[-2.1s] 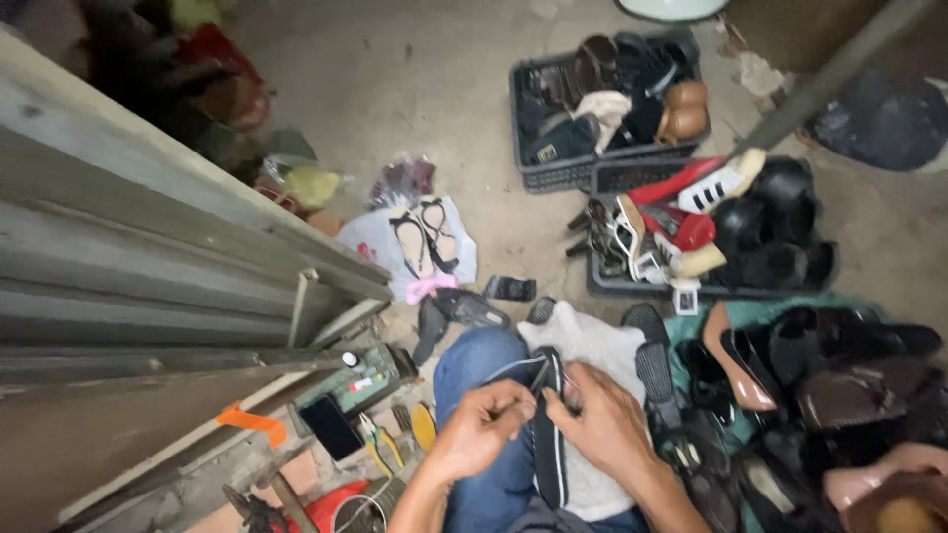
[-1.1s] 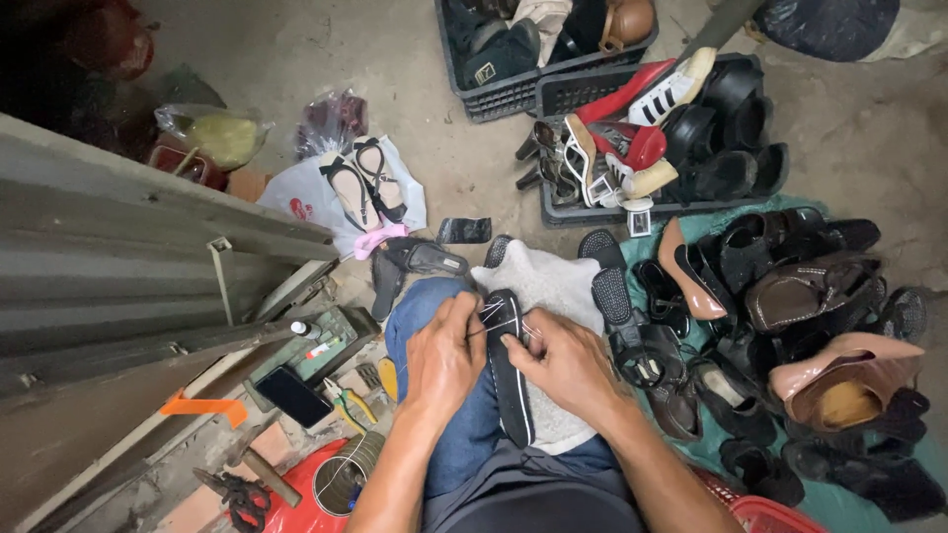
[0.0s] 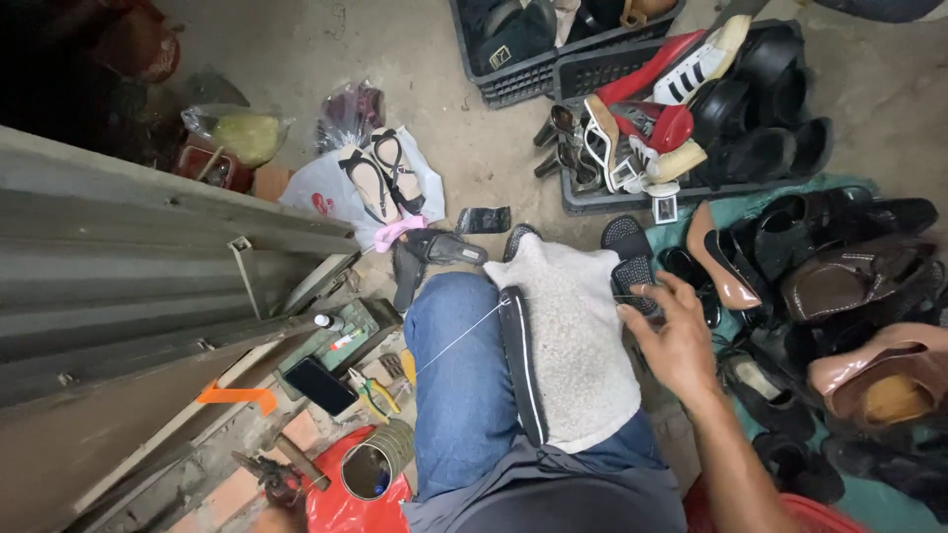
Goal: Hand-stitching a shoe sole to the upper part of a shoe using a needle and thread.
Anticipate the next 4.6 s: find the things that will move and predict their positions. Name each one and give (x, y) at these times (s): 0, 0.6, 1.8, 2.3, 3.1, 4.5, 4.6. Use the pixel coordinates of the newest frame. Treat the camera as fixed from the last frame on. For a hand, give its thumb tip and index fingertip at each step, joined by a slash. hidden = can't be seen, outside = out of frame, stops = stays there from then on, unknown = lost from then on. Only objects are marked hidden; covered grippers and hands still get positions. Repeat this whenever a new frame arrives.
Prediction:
black sandal with white stitching: (521, 366) (521, 366) (524, 367) (579, 381) (590, 379) (532, 366) (531, 365)
stitching awl: hidden (476, 334) (333, 436) (420, 350) (537, 351) (485, 321) (488, 321)
white thread: (456, 341) (505, 306) (466, 333) (488, 328) (496, 332) stops
right hand: (623, 310)/(631, 298) (563, 301)/(566, 305) (511, 336)/(535, 296) (566, 342)/(583, 323) (583, 357)/(586, 331) (519, 349)/(530, 319) (518, 349)/(531, 319)

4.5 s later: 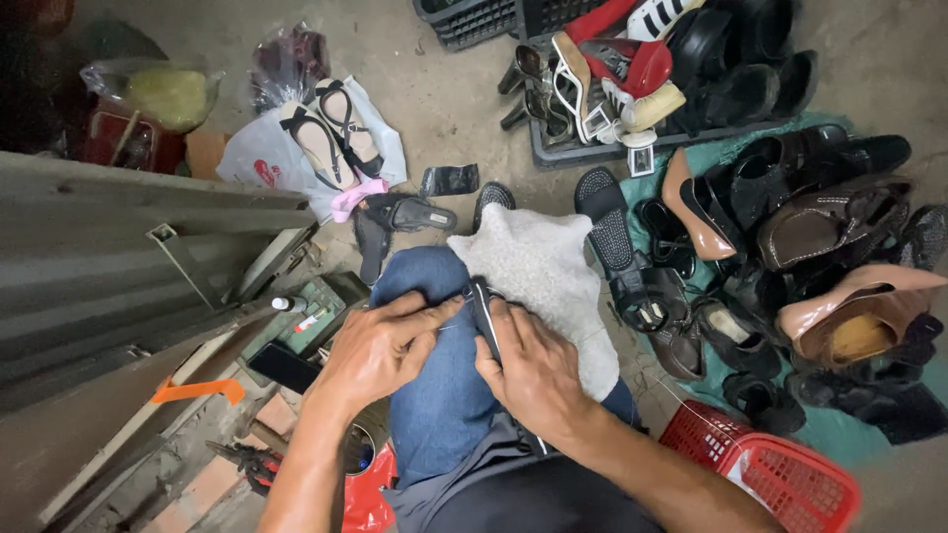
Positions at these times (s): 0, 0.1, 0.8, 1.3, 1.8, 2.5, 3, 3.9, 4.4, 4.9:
black sandal with white stitching: (495, 352) (494, 352) (497, 369) (497, 369) (497, 369) (497, 369) (503, 360) (522, 372) stops
stitching awl: (441, 309) (444, 309) (448, 301) (448, 299) (447, 311) (408, 345) (460, 358) (289, 439) (316, 394) (464, 325)
white thread: (449, 326) (453, 322) (487, 291) (480, 291) (477, 303) (436, 308) (479, 334) (398, 353) (446, 328) (508, 323)
left hand: (428, 326)/(462, 311) (434, 323)/(468, 309) (449, 307)/(462, 297) (450, 301)/(451, 318) (467, 325)/(435, 322) (424, 339)/(430, 340) (474, 353)/(466, 387) (273, 435)/(293, 423) (330, 391)/(318, 382) (474, 327)/(484, 315)
right hand: (481, 334)/(492, 301) (481, 334)/(493, 301) (501, 289)/(499, 271) (499, 293)/(484, 282) (511, 310)/(496, 265) (549, 369)/(530, 367) (481, 340)/(489, 294) (542, 322)/(551, 315) (528, 301)/(531, 274) (565, 290)/(552, 318)

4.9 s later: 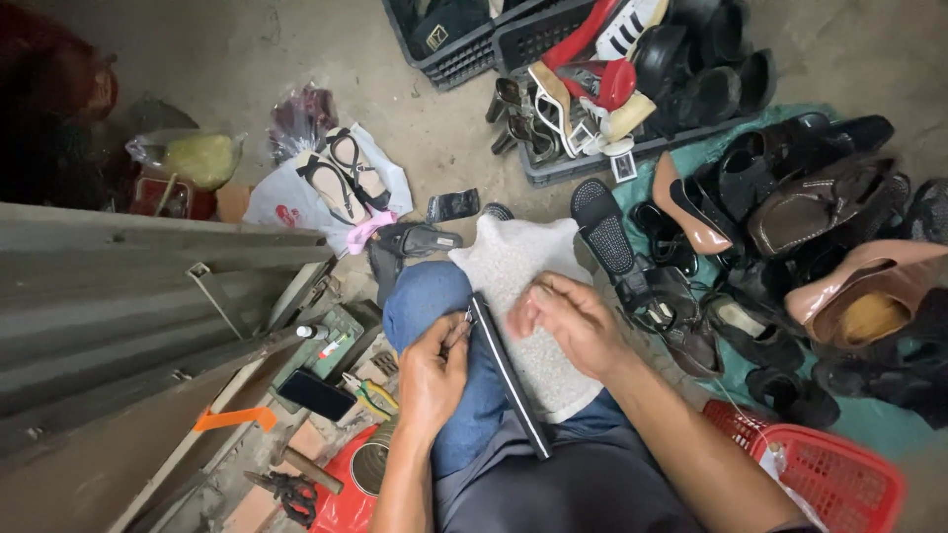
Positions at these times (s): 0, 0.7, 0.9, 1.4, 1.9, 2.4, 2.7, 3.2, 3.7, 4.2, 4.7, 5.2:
black sandal with white stitching: (510, 376) (505, 365) (514, 357) (534, 350) (528, 349) (496, 357) (494, 365) (490, 496) outside outside outside (398, 330)
stitching awl: (455, 335) (429, 332) (443, 335) (478, 346) (468, 343) (448, 335) (455, 333) (445, 380) (453, 438) hidden hidden hidden
left hand: (464, 336)/(473, 324) (446, 352)/(437, 320) (447, 365)/(443, 331) (477, 369)/(486, 335) (457, 376)/(473, 338) (433, 357)/(458, 336) (450, 347)/(473, 328) (453, 389)/(453, 390) (455, 448)/(456, 433) (454, 451)/(455, 442) (411, 405)/(413, 399) (419, 314)/(424, 309)
right hand: (538, 290)/(531, 318) (480, 365)/(500, 303) (508, 340)/(500, 297) (536, 353)/(519, 313) (524, 353)/(516, 306) (490, 355)/(489, 321) (488, 360)/(491, 324) (479, 414)/(478, 366) (487, 465)/(488, 407) (489, 471)/(489, 416) (446, 426)/(445, 377) (471, 327)/(468, 295)

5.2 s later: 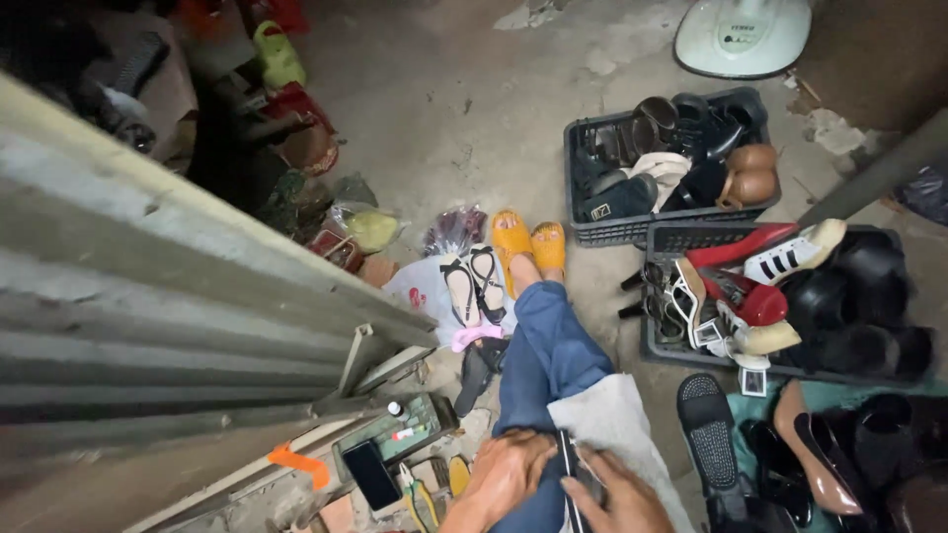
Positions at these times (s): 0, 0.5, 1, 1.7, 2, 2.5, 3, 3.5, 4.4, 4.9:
black sandal with white stitching: (573, 489) (594, 464) (594, 464) (594, 464) (594, 464) (594, 464) (605, 480) (620, 499) stops
stitching awl: hidden hidden hidden (553, 467) (488, 498) (500, 468) (553, 474) (552, 459) (568, 462) (478, 502)
white thread: hidden (587, 451) (589, 454) (590, 458) (547, 465) (551, 430) (584, 452) (586, 441) (607, 449) (571, 454)
left hand: (545, 457)/(550, 453) (554, 462)/(556, 458) (557, 463)/(560, 457) (565, 479)/(531, 473) (516, 498)/(480, 506) (512, 465)/(514, 475) (560, 480)/(568, 472) (560, 459)/(546, 469) (567, 461)/(573, 413) (510, 494)/(514, 483)
right hand: (578, 487)/(582, 451) (593, 474)/(592, 466) (605, 468)/(597, 452) (613, 471)/(603, 428) (627, 499)/(614, 479) (646, 505)/(623, 479) (578, 497)/(595, 466) (581, 495)/(593, 474) (580, 497)/(593, 477) (585, 501)/(600, 481)

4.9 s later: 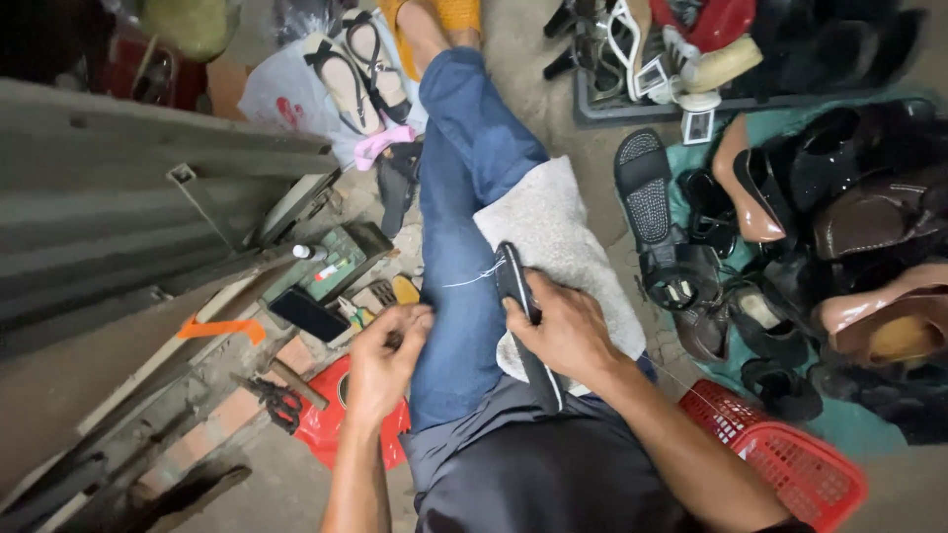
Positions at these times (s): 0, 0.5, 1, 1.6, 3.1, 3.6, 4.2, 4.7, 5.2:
black sandal with white stitching: (527, 327) (523, 326) (531, 330) (519, 323) (530, 333) (555, 322) (558, 322) (556, 324) (525, 327)
stitching awl: (397, 338) (480, 309) (481, 283) (223, 472) (500, 312) (513, 287) (518, 304) (515, 304) (480, 291)
white thread: (471, 278) (476, 273) (499, 275) (383, 334) (486, 277) stops
left hand: (430, 320)/(433, 308) (498, 308)/(500, 299) (494, 279)/(490, 275) (203, 449)/(222, 463) (507, 302)/(520, 291) (496, 332)/(505, 292) (504, 341)/(524, 301) (494, 341)/(516, 301) (455, 317)/(486, 301)
right hand: (509, 306)/(526, 280) (507, 301)/(514, 280) (506, 300)/(522, 281) (519, 308)/(536, 285) (529, 349)/(543, 311) (564, 337)/(555, 284) (564, 342)/(551, 289) (557, 341)/(545, 289) (516, 329)/(519, 287)

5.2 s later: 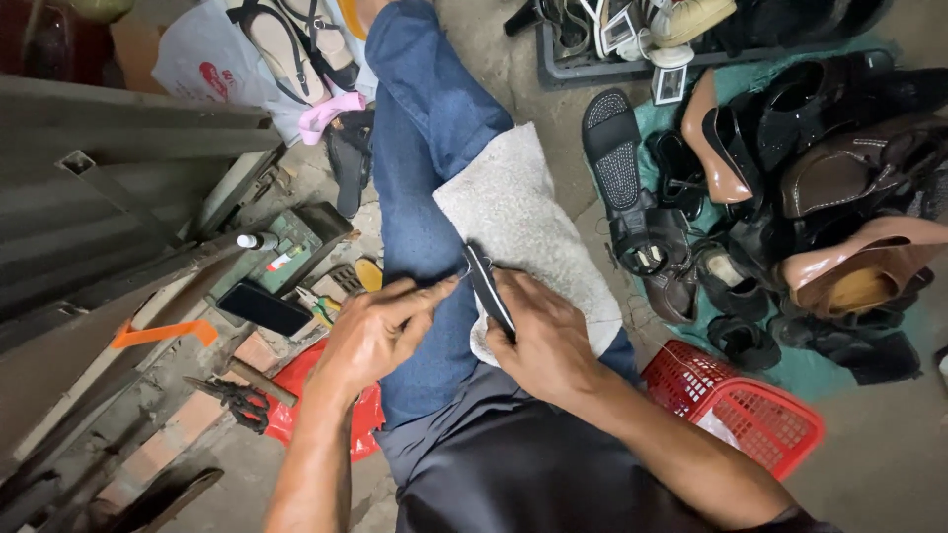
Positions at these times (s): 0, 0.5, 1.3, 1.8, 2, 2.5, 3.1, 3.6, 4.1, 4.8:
stitching awl: (450, 280) (447, 274) (453, 277) (448, 274) (445, 273) (444, 281) (406, 313) (436, 302) (439, 312) (273, 404)
white thread: (465, 272) (465, 272) (465, 272) (488, 259) (475, 257) (474, 260) (433, 260) (448, 267) (444, 285) (394, 317)
left hand: (425, 309)/(457, 290) (436, 293)/(463, 277) (445, 293)/(455, 274) (447, 277)/(457, 275) (448, 276)/(455, 273) (461, 286)/(448, 283) (419, 318)/(400, 320) (454, 299)/(457, 293) (443, 295)/(429, 323) (288, 410)/(283, 406)
right hand: (490, 317)/(492, 272) (485, 319)/(485, 273) (493, 358)/(510, 330) (502, 269)/(504, 254) (498, 298)/(494, 300) (501, 278)/(482, 249) (538, 340)/(528, 333) (475, 337)/(484, 263) (478, 320)/(489, 272) (527, 289)/(535, 281)

